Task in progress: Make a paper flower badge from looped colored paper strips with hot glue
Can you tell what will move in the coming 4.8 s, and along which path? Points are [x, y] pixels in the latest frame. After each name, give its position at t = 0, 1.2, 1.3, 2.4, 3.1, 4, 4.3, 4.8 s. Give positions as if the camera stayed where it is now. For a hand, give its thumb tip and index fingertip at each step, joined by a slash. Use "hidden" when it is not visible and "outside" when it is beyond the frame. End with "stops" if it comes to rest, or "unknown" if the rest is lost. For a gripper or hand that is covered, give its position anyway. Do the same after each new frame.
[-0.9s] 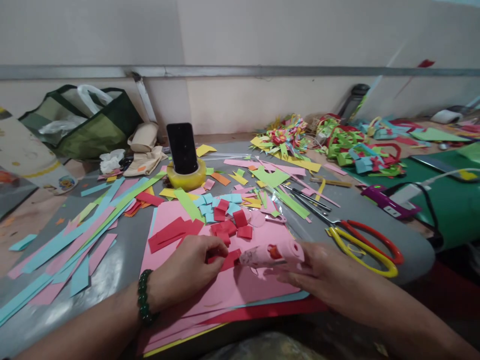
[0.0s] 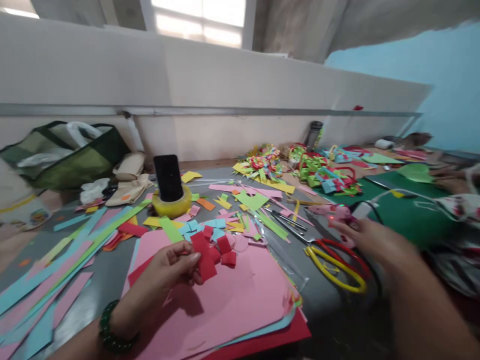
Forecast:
red paper strip for a loop: [203, 256] [210, 258] [211, 259] [213, 270] [207, 264] stops
bunch of flat red paper strips: [141, 271] [141, 271] [141, 271] [141, 271] [141, 271] [166, 260] [152, 269] [85, 273]
left hand: [205, 253]/[194, 262] [208, 261]/[208, 279] [208, 263]/[207, 282] [206, 278]/[213, 281] [164, 240]/[157, 240] [169, 267]/[158, 265] [162, 264]/[154, 267] [115, 230]/[120, 222]
right hand: [330, 221]/[354, 236] [212, 260]/[224, 266] [213, 261]/[224, 267] [216, 280]/[216, 276] [222, 223]/[219, 217] [219, 220]/[218, 223] stops

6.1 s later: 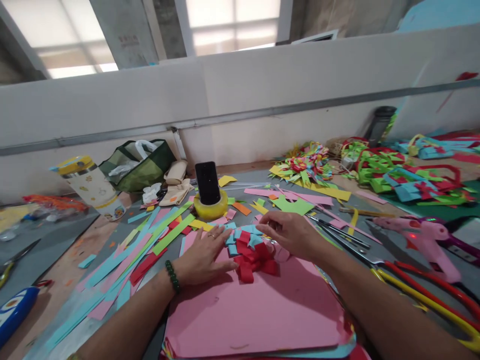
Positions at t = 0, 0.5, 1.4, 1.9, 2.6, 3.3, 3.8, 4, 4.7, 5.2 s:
pink paper circle: hidden hidden hidden hidden [238, 218] [244, 235] [243, 231] [239, 227] [242, 223] [242, 218]
pink paper circle: hidden hidden hidden hidden [229, 222] [232, 241] [233, 240] stops
bunch of long pastel paper strips: [120, 262] [120, 262] [120, 262] [120, 262] [120, 262] [120, 262] [120, 262] [120, 262] [145, 244] [149, 241]
left hand: [240, 268]/[236, 231] [206, 229]/[207, 222] [223, 247]/[228, 247] [248, 318]/[243, 239] [235, 272]/[242, 247] [217, 239]/[219, 236] [223, 242]/[221, 232] [207, 232]/[196, 209] [162, 224]/[161, 221] [159, 226]/[157, 224]
right hand: [258, 226]/[262, 230] [281, 203]/[277, 204] [237, 235]/[243, 230] [238, 230]/[241, 228] [237, 206]/[233, 201] [239, 230]/[236, 219] [242, 227]/[238, 219] [237, 222]/[238, 217] [239, 217]/[245, 215] [242, 212]/[247, 209]

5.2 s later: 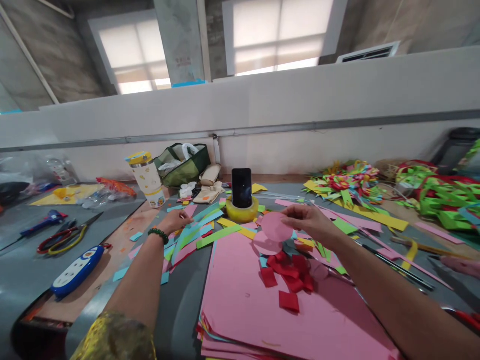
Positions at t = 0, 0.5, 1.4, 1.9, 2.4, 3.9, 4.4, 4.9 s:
pink hot glue gun: [465, 268] [465, 268] [465, 268] [465, 268] [465, 268] [475, 307] [352, 319] [333, 305]
pink paper circle: [276, 227] [276, 223] [240, 225] [260, 259] [291, 323] [290, 311] [281, 302] [278, 300]
bunch of long pastel paper strips: [184, 232] [186, 237] [176, 242] stops
left hand: [193, 220]/[191, 218] [203, 216]/[195, 222] [240, 224]/[234, 231] [260, 256]/[249, 254] [284, 342]/[282, 335] [286, 332]/[275, 331] [275, 356]/[273, 349] [275, 355]/[268, 346]
right hand: [280, 219]/[282, 219] [280, 217]/[282, 218] [282, 282]/[271, 269] [289, 266]/[289, 268] [305, 314]/[300, 305] [448, 329]/[466, 357] outside/[332, 331] [352, 344]/[339, 343]

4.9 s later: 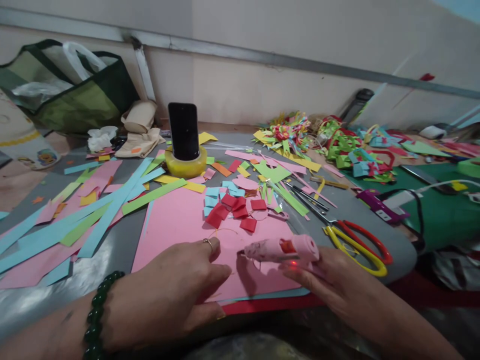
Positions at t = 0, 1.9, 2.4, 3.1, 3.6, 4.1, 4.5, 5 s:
pink hot glue gun: [282, 250] [386, 202] [381, 203] [374, 203] stops
light blue paper loop: hidden hidden hidden [252, 176] [239, 219] [245, 242] [245, 250] [245, 256]
left hand: [221, 304]/[215, 296] [216, 304]/[227, 291] [223, 294]/[214, 285] [230, 281]/[214, 270] [222, 271]/[213, 278] [221, 262]/[213, 278] [219, 261]/[212, 278] [218, 262]/[216, 276]
right hand: [288, 270]/[276, 269] [366, 208]/[378, 220] [326, 202]/[318, 203] [248, 181]/[251, 178] [238, 227]/[234, 217] [245, 249]/[240, 240] [246, 259]/[241, 247] [250, 271]/[239, 247]

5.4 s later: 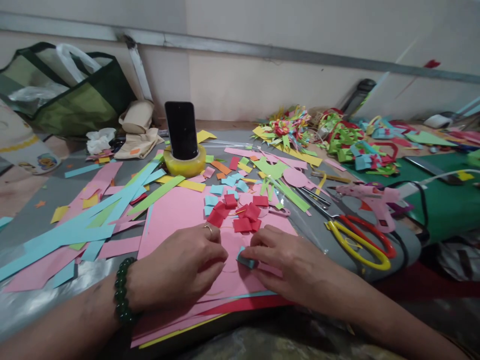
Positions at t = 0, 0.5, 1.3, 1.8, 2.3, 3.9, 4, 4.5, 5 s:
pink hot glue gun: [373, 196] [373, 196] [373, 196] [373, 196] [373, 196] [272, 240] [273, 243] [276, 246] [268, 235]
light blue paper loop: [246, 259] [243, 254] [246, 256] [234, 269] stops
right hand: [259, 269]/[241, 263] [259, 263]/[244, 265] [263, 255]/[243, 258] [271, 239]/[253, 240] [256, 222]/[252, 222] [275, 263]/[258, 251] [276, 264]/[255, 251] [279, 267]/[261, 252] [274, 261]/[251, 244]

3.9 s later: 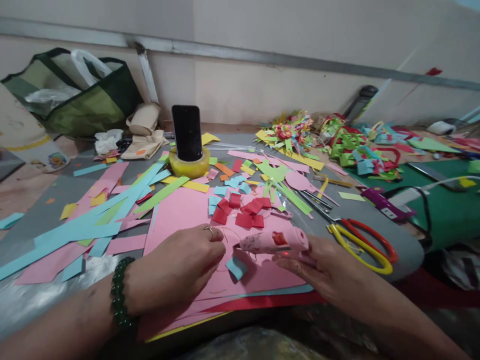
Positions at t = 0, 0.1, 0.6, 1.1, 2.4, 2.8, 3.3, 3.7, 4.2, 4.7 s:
pink hot glue gun: [275, 241] [276, 244] [279, 247] [272, 236] hidden [376, 200] stops
light blue paper loop: hidden hidden hidden hidden hidden hidden hidden [228, 220] [247, 232] [245, 236]
left hand: [218, 259]/[217, 268] [218, 260]/[217, 269] [217, 260]/[218, 269] [218, 259]/[217, 269] [217, 258]/[216, 270] [213, 250]/[233, 222] [215, 238]/[234, 215] [225, 219]/[221, 225] [224, 233]/[233, 228] [219, 233]/[218, 240]

